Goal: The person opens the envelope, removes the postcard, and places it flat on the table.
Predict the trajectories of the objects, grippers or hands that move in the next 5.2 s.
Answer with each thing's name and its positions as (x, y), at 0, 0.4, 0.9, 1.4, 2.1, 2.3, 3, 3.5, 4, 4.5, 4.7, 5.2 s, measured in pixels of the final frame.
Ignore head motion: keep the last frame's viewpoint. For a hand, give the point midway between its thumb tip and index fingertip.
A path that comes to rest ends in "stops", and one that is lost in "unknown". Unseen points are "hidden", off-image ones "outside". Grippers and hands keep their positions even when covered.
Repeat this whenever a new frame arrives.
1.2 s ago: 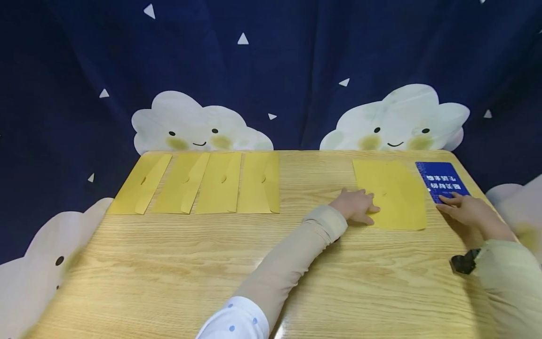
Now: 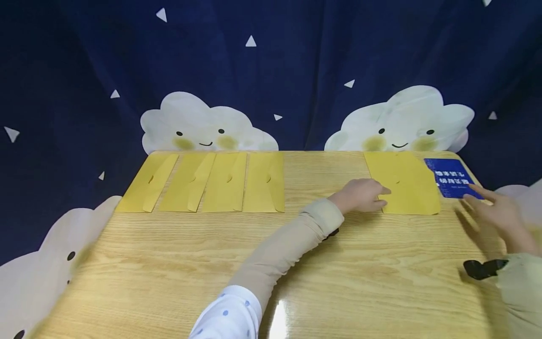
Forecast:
left hand: (391, 199) (381, 211) (356, 227) (330, 238) (298, 240) (288, 238) (265, 220) (253, 205) (252, 196) (254, 192) (254, 192) unknown

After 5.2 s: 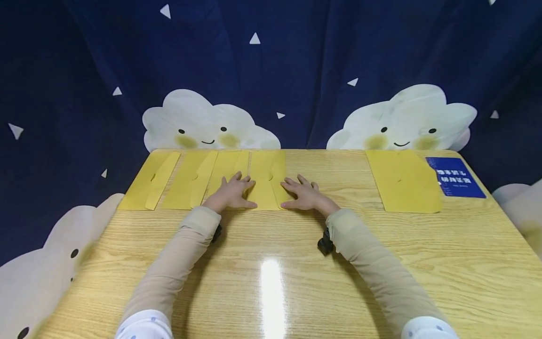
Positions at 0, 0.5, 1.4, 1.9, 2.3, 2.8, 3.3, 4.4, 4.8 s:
yellow envelope: (268, 180) (269, 180) (273, 185) (276, 187) (278, 188) (279, 190) (280, 194) (286, 204) (290, 209)
right hand: (284, 193) (285, 195) (292, 198) (294, 201) (296, 203) (297, 206) (299, 209) unknown

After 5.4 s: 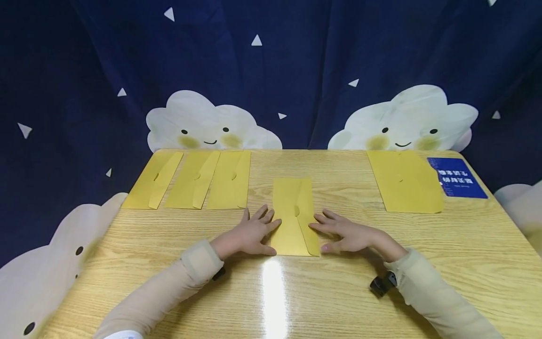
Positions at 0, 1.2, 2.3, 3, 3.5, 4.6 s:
yellow envelope: (294, 216) (301, 232) (304, 241) stops
right hand: (318, 236) (329, 253) (327, 231) unknown

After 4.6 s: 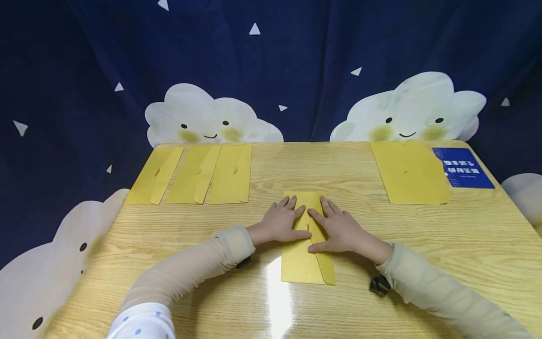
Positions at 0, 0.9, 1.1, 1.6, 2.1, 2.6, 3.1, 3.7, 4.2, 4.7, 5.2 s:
red postcard with white text: hidden (311, 230) (311, 230) (311, 230) (311, 230) (311, 230) (311, 230) (311, 230) (315, 227) (318, 224) (322, 221)
right hand: (311, 229) (321, 224) (324, 224) (332, 223) (338, 225) (341, 231) stops

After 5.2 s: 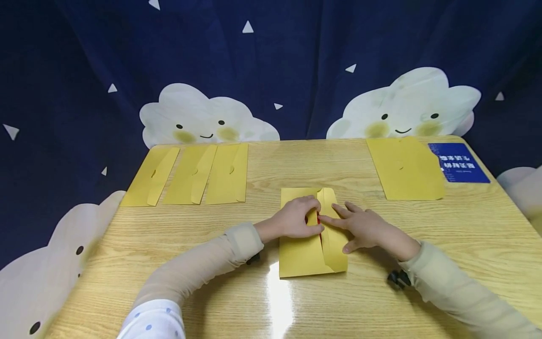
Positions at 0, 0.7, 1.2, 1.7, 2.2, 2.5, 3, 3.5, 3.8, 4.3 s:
red postcard with white text: (318, 219) (321, 231) (323, 230) (324, 230) (325, 229) (328, 228) (329, 227) stops
right hand: (334, 234) (333, 237) (332, 237) (333, 237) (335, 237) (340, 237) (344, 237) (348, 226) (344, 219) (337, 219)

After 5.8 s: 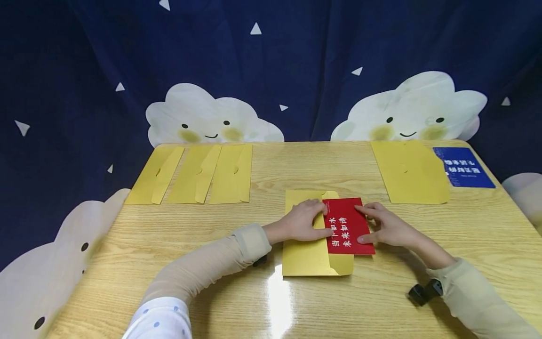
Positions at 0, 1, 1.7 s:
red postcard with white text: (348, 226) (359, 226) (363, 224)
right hand: (358, 222) (371, 222) (376, 224)

